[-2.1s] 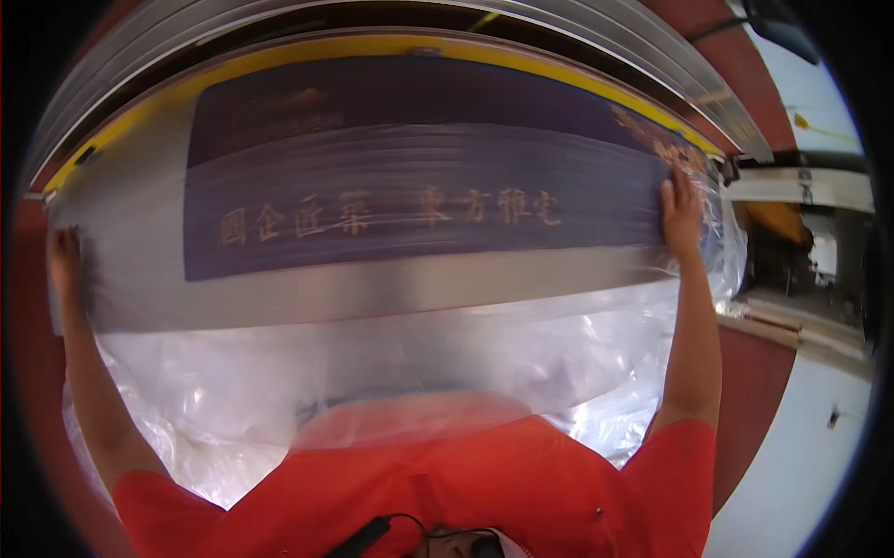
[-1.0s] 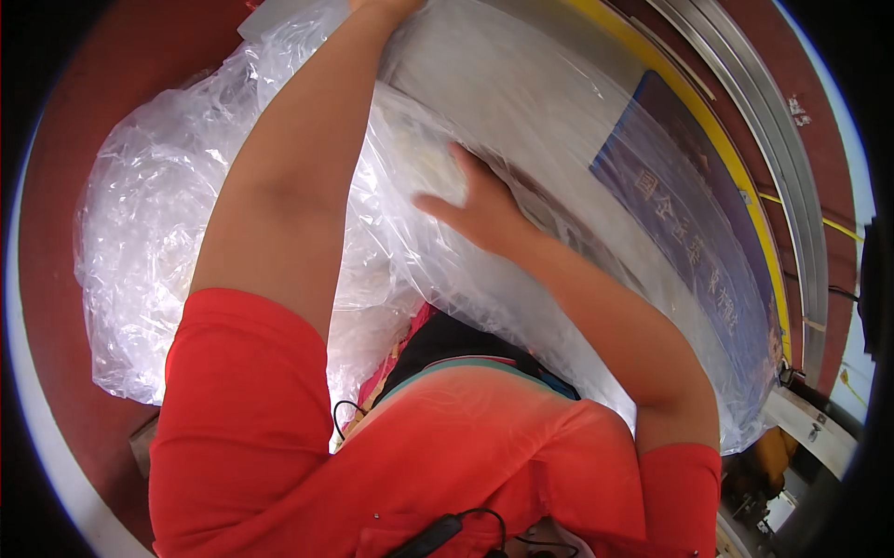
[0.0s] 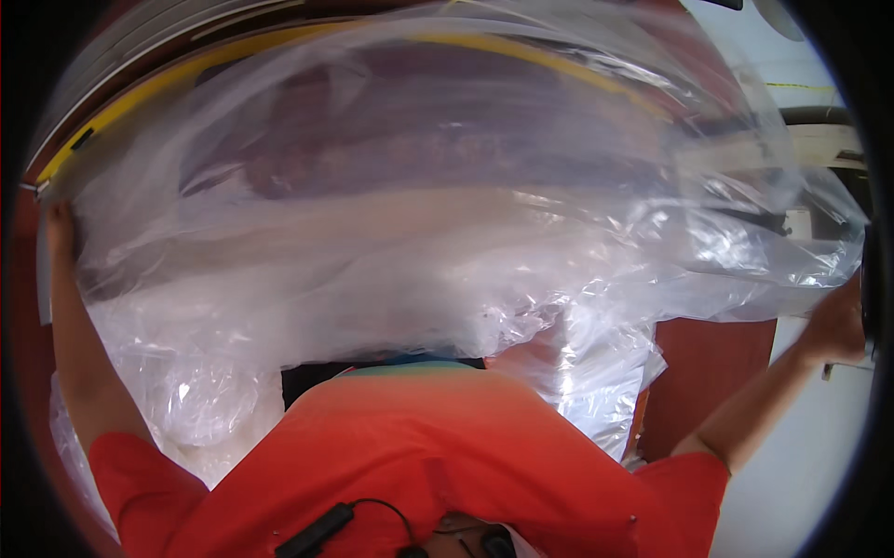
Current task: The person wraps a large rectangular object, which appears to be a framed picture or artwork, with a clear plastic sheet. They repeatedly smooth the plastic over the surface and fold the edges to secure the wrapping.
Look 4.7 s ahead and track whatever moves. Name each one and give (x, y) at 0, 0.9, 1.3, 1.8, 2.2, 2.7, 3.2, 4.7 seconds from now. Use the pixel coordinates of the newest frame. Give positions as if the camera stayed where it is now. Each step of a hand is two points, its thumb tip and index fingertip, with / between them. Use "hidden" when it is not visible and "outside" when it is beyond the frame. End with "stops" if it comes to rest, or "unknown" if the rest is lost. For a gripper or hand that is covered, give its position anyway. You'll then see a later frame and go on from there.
clear plastic sheet: (447, 223) (426, 237) (427, 238) (410, 200) (386, 178) (391, 182) (390, 220) (466, 204)
left hand: (62, 203)/(60, 205) (50, 238)/(49, 240) (23, 271)/(27, 261) (58, 178)/(51, 177) (65, 163)/(56, 161) (51, 159)/(56, 157) (33, 226)/(33, 218) (69, 169)/(65, 172)

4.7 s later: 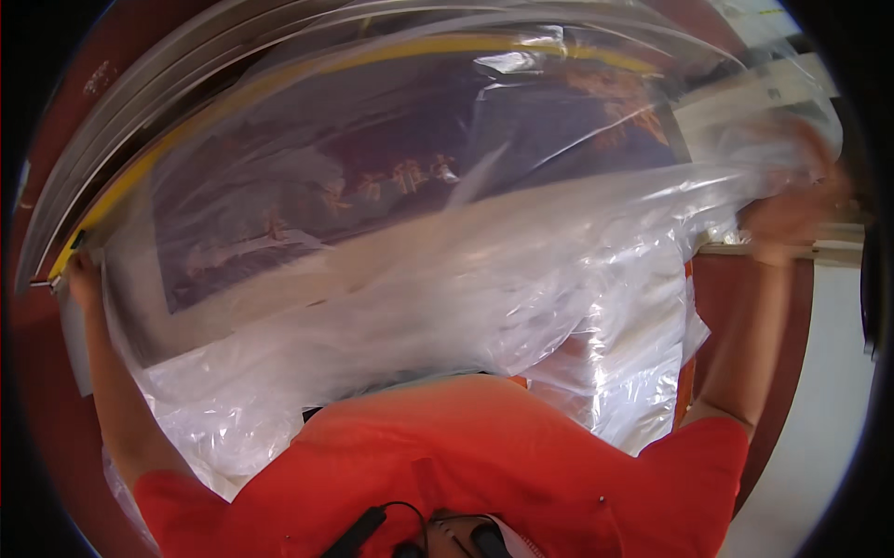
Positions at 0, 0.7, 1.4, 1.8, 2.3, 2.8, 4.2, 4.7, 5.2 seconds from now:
clear plastic sheet: (419, 237) (285, 316) (251, 325) (351, 294) (396, 265) (392, 258) (405, 245) (406, 247) (381, 229)
left hand: (82, 254)/(79, 256) (93, 254)/(90, 261) (92, 260)/(90, 265) (91, 255)/(87, 260) (91, 259)/(87, 264) (82, 316)/(83, 323) (81, 301)/(80, 308) (79, 312)/(78, 314) (52, 299)/(51, 299)

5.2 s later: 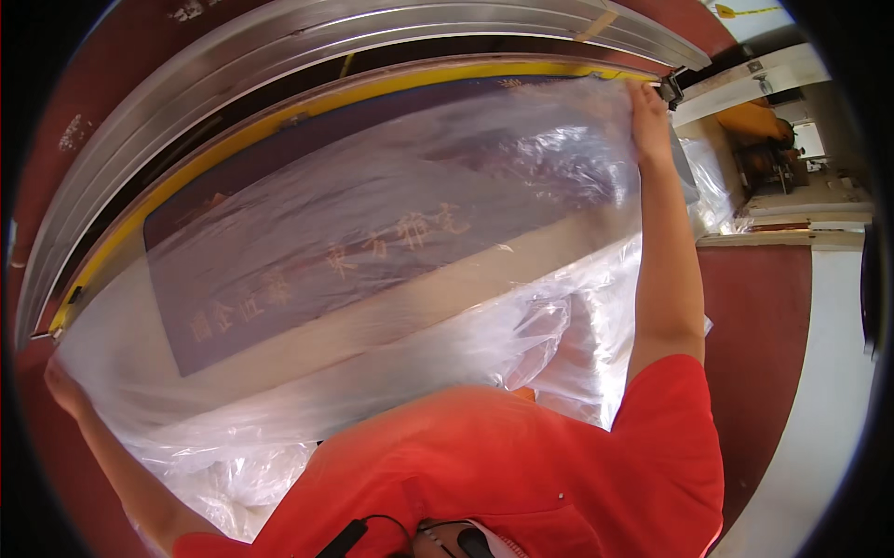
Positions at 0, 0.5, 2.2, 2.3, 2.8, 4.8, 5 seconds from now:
clear plastic sheet: (384, 279) (361, 249) (488, 313) (503, 302) (522, 286) (365, 322) (320, 351)
left hand: (54, 358)/(53, 357) (59, 307)/(64, 312) (397, 170)/(378, 157) (465, 137)/(443, 136) (513, 115)/(498, 118) (85, 348)/(81, 352) (82, 347)/(76, 347)
right hand: (626, 82)/(616, 95) (593, 53)/(599, 67) (395, 322)/(384, 247) (447, 312)/(463, 240) (468, 326)/(473, 260) (643, 167)/(652, 142) (576, 126)/(576, 94)

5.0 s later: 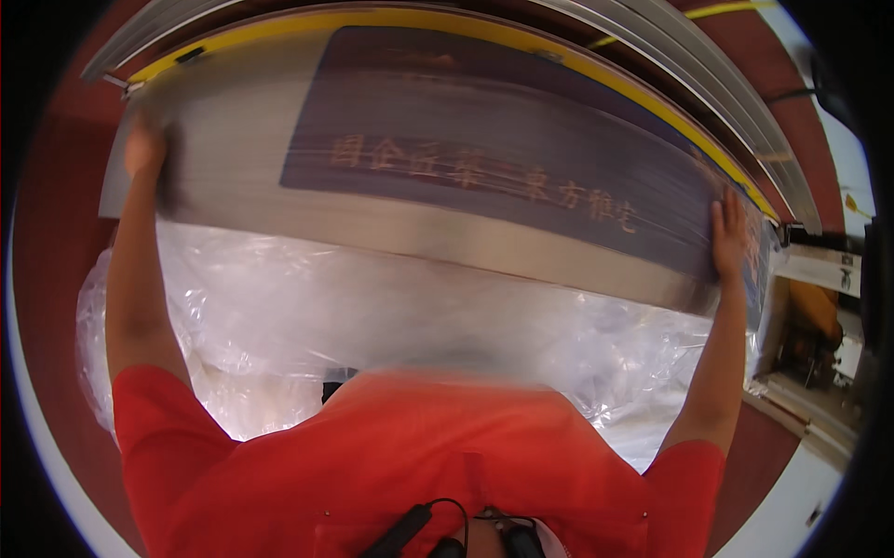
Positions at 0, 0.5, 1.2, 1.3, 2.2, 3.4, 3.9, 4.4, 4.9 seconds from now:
clear plastic sheet: (433, 251) (332, 285) (321, 270) (298, 281) (524, 288) (496, 269) (477, 219) (471, 199) (482, 204)
left hand: (153, 114)/(144, 112) (155, 106)/(160, 114) (161, 104)/(168, 113) (157, 111)/(164, 119) (151, 114)/(146, 122) (64, 214)/(78, 197) (146, 78)/(149, 86) (171, 54)/(186, 57) (174, 40)/(183, 43)
right hand: (709, 212)/(722, 189) (560, 142)/(566, 95) (210, 318)/(237, 306) (220, 366)/(250, 359) (754, 358)/(773, 338) (677, 158)/(682, 159) (718, 156)/(716, 163) (730, 156)/(724, 161) (717, 142)/(709, 148)

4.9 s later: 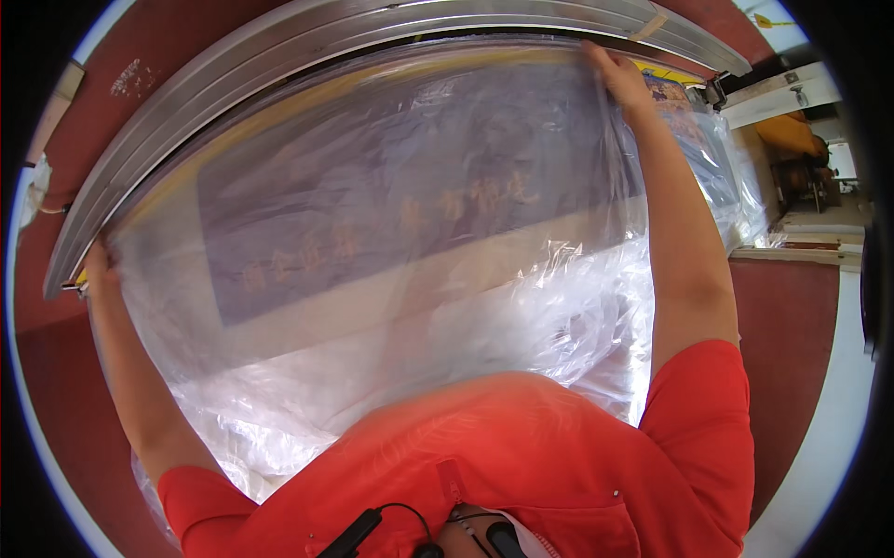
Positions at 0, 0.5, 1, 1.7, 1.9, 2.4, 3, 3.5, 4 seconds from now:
clear plastic sheet: (398, 244) (410, 288) (427, 286) (349, 329) (346, 321) (334, 339) (371, 261) (371, 259) (366, 268)
left hand: (93, 233)/(102, 230) (157, 198)/(161, 189) (210, 268)/(207, 282) (139, 333)/(139, 341) (139, 339)/(140, 342) (110, 374)/(114, 364) (127, 197)/(125, 212) (117, 217)/(126, 223) (113, 230)/(125, 238)
right hand: (591, 49)/(590, 58) (489, 101)/(488, 107) (552, 167)/(569, 133) (466, 171)/(495, 107) (465, 135)/(484, 85) (495, 71)/(511, 69) (553, 39)/(556, 57) (577, 49)/(561, 53) (534, 48)/(527, 56)

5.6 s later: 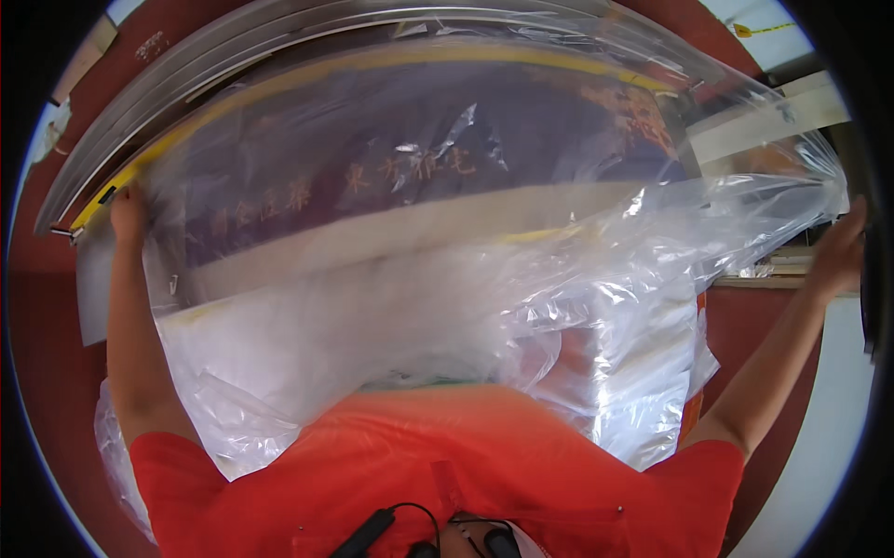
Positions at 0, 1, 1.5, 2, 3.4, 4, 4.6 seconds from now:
clear plastic sheet: (433, 223) (507, 214) (480, 234) (483, 246) (418, 256) (312, 285) (327, 283)
left hand: (134, 185)/(135, 194) (123, 247)/(112, 234) (114, 251)/(107, 235) (124, 220)/(119, 197) (129, 194)/(137, 185) (163, 246)/(142, 223) (186, 241)/(152, 221)
right hand: (834, 201)/(846, 203) (691, 276)/(684, 280) (597, 286)/(603, 287) (610, 327)/(611, 325) (582, 274)/(579, 253) (560, 144)/(571, 109) (639, 154)/(650, 132)

